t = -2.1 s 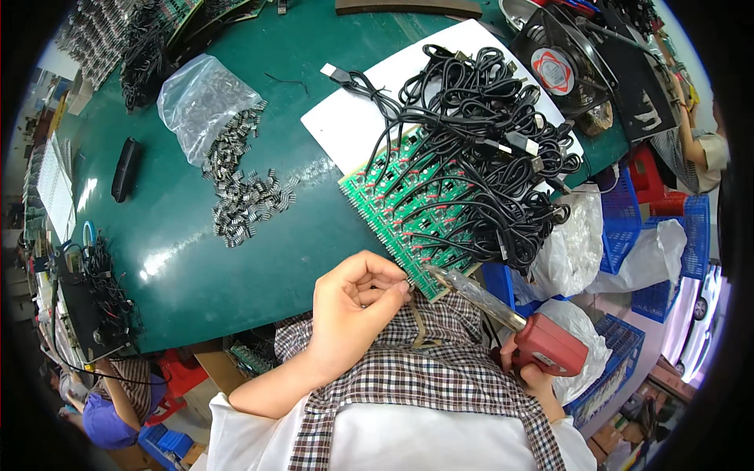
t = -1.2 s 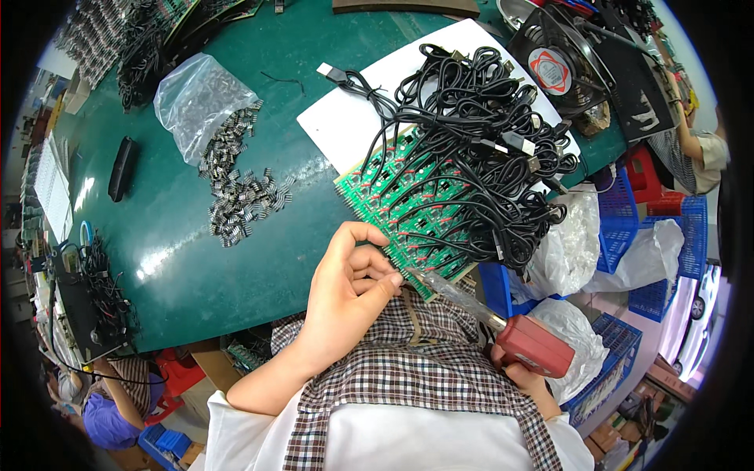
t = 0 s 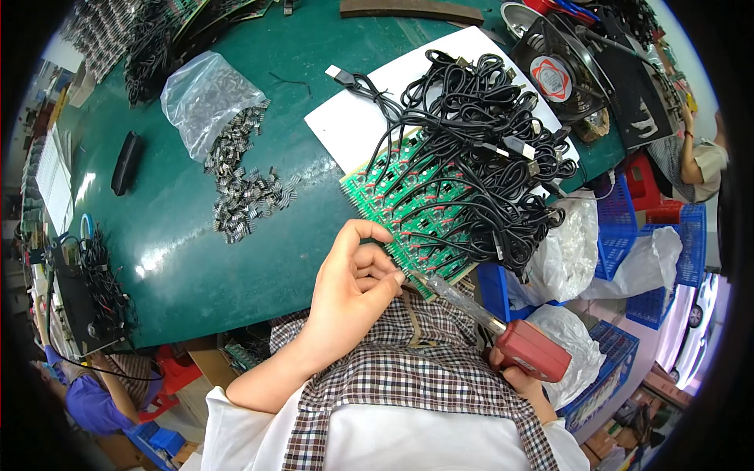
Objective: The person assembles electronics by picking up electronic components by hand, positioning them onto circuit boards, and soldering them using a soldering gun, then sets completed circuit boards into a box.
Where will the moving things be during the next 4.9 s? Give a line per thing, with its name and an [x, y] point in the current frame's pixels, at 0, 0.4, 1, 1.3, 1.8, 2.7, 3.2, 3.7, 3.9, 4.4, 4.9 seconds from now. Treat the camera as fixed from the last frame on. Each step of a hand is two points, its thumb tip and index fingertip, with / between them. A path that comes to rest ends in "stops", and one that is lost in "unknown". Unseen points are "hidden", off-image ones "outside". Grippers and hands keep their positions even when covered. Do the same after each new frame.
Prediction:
red soldering gun: [523, 345] [527, 343] [534, 333] [533, 333] [528, 339] [532, 347] [525, 348] [526, 350] [526, 352] [542, 343] [547, 333]
small metal-pinned component: hidden hidden hidden hidden [309, 280] [413, 289] [413, 286] [413, 286] [413, 286] hidden hidden
left hand: [401, 279]/[387, 241] [235, 239]/[217, 222] [233, 240]/[220, 229] [240, 238]/[231, 234] [294, 281]/[297, 270] [406, 285]/[393, 269] [406, 287]/[393, 268] [405, 286]/[392, 267] [407, 283]/[390, 266] [245, 253]/[217, 230] [227, 246]/[228, 236]
right hand: [501, 377]/[498, 335] [502, 378]/[499, 332] [517, 370]/[511, 324] [519, 369]/[513, 321] [507, 373]/[499, 329] [510, 379]/[507, 333] [494, 380]/[507, 330] [498, 378]/[507, 333] [496, 384]/[509, 339] [521, 379]/[507, 339] [516, 346]/[501, 314]

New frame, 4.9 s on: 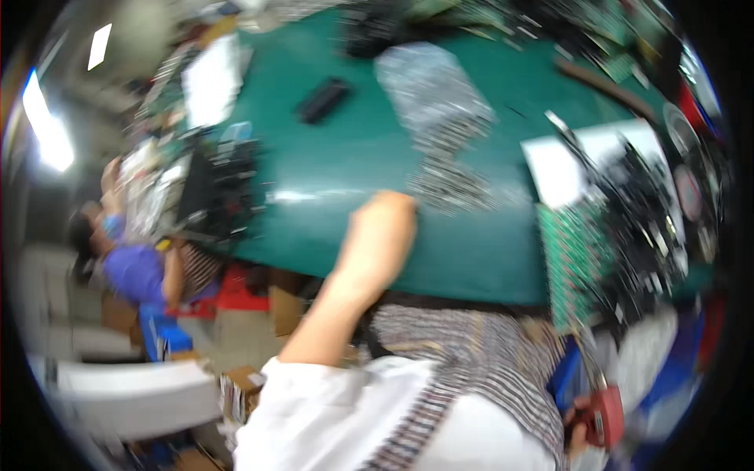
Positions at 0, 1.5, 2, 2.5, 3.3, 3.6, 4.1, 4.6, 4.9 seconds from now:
red soldering gun: [603, 406] [586, 421] [582, 416] [578, 416] [579, 419] stops
left hand: [401, 214]/[404, 207] [540, 320]/[538, 305] stops
right hand: [581, 405]/[576, 378] [561, 441]/[573, 399] [555, 436]/[569, 395] [549, 435]/[575, 393] [547, 437]/[574, 396] [552, 434]/[578, 394] [540, 439]/[564, 407] stops

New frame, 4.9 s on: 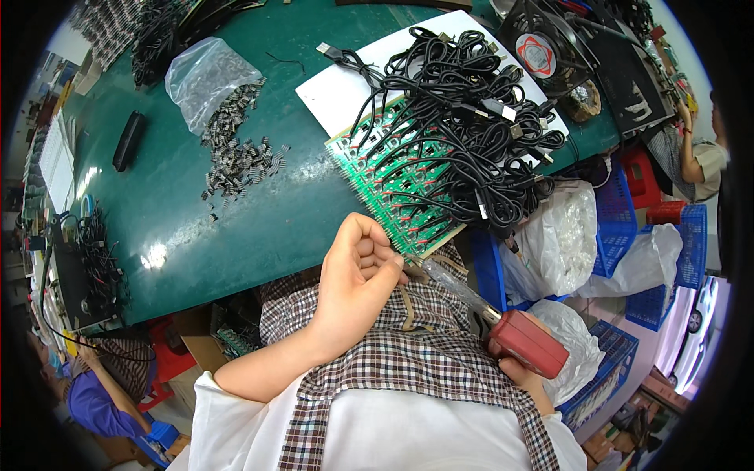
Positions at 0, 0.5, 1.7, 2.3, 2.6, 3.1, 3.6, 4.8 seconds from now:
red soldering gun: [520, 338] [541, 331] [438, 33] [436, 51] [440, 50] [447, 48] [598, 121] [593, 204]
green circuit board with black USB cables: [422, 159] [422, 159] [408, 173] [404, 176] [402, 182] [398, 179] [402, 162] [177, 360]
right hand: [485, 370]/[503, 324] [516, 368]/[509, 319] [472, 42]/[414, 37] [460, 68]/[421, 47] unknown

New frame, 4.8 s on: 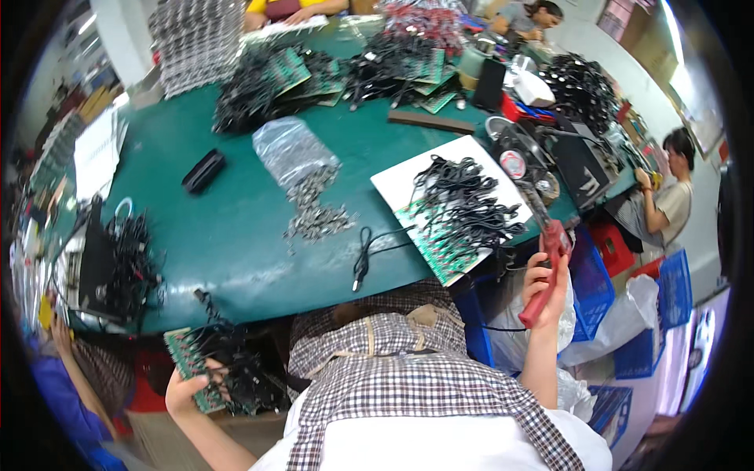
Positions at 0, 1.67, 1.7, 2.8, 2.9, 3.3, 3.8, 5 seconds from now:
red soldering gun: [553, 250] [581, 282] [581, 279] [515, 264] [513, 275] [509, 299] [510, 278] [503, 299]
small metal-pinned component: hidden hidden hidden [369, 246] [374, 246] [392, 232] [399, 230] [397, 226]
left hand: [203, 380]/[212, 367] [368, 206]/[369, 195] [338, 214]/[336, 208] [362, 249]/[366, 240] [368, 247]/[372, 244] [385, 233]/[387, 226] [395, 231]/[395, 224] [394, 230]/[389, 211]
right hand: [567, 257]/[546, 238] [588, 297]/[573, 276] [586, 297]/[570, 278] [503, 289]/[496, 262] [498, 300]/[492, 273] [481, 318]/[477, 306] [489, 297]/[478, 290] [471, 320]/[473, 308]

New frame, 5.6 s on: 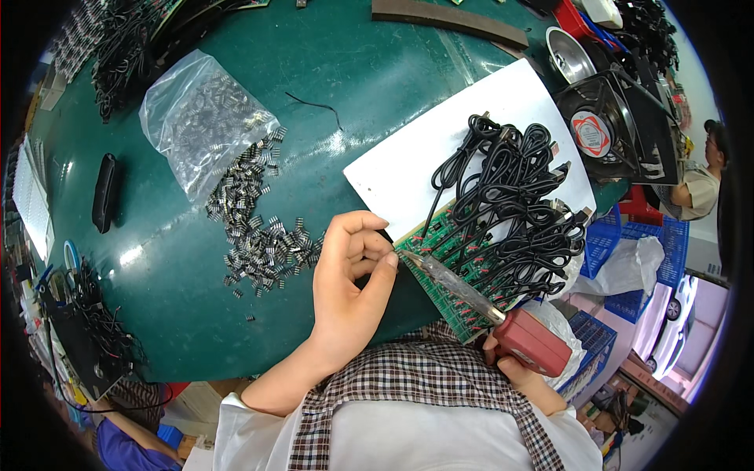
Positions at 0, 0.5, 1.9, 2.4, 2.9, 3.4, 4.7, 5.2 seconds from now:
red soldering gun: [524, 338] [524, 340] [521, 322] [519, 324] [535, 335] [530, 338] [520, 341] [533, 344]
small metal-pinned component: hidden hidden [368, 281] [387, 273] [404, 268] hidden [404, 264] hidden
left hand: [389, 259]/[380, 225] [388, 258]/[381, 223] [356, 283]/[360, 269] [381, 279]/[379, 262] [397, 271]/[379, 245] unknown
right hand: [490, 364]/[491, 330] [490, 366]/[492, 333] [479, 347]/[489, 309] [478, 345]/[487, 319] [516, 368]/[495, 330] [499, 367]/[493, 341] [484, 367]/[490, 333] [500, 372]/[495, 344]

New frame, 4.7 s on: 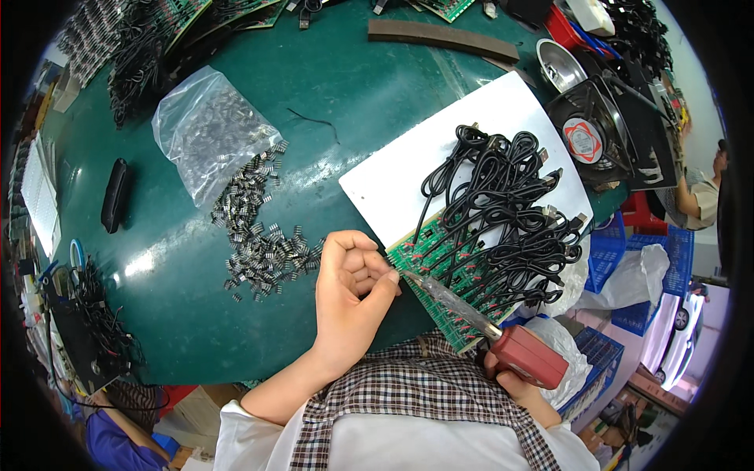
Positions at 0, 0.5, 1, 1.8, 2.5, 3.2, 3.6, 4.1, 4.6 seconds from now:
red soldering gun: [520, 352] [533, 354] [545, 365] [581, 359] [528, 353] [519, 353] stops
left hand: [394, 274]/[371, 246] [359, 290]/[342, 256] [306, 270]/[306, 265] [402, 291]/[389, 257] [401, 285]/[382, 255] [400, 284]/[380, 257] [399, 284]/[380, 256] [402, 281]/[384, 250] [317, 259]/[314, 248]
right hand: [483, 380]/[489, 346] [499, 383]/[494, 355] [501, 372]/[509, 360] [553, 384]/[559, 328] [491, 380]/[489, 354] [486, 378]/[486, 363] [486, 382]/[488, 358] [489, 382]/[490, 357] [470, 316]/[465, 290]

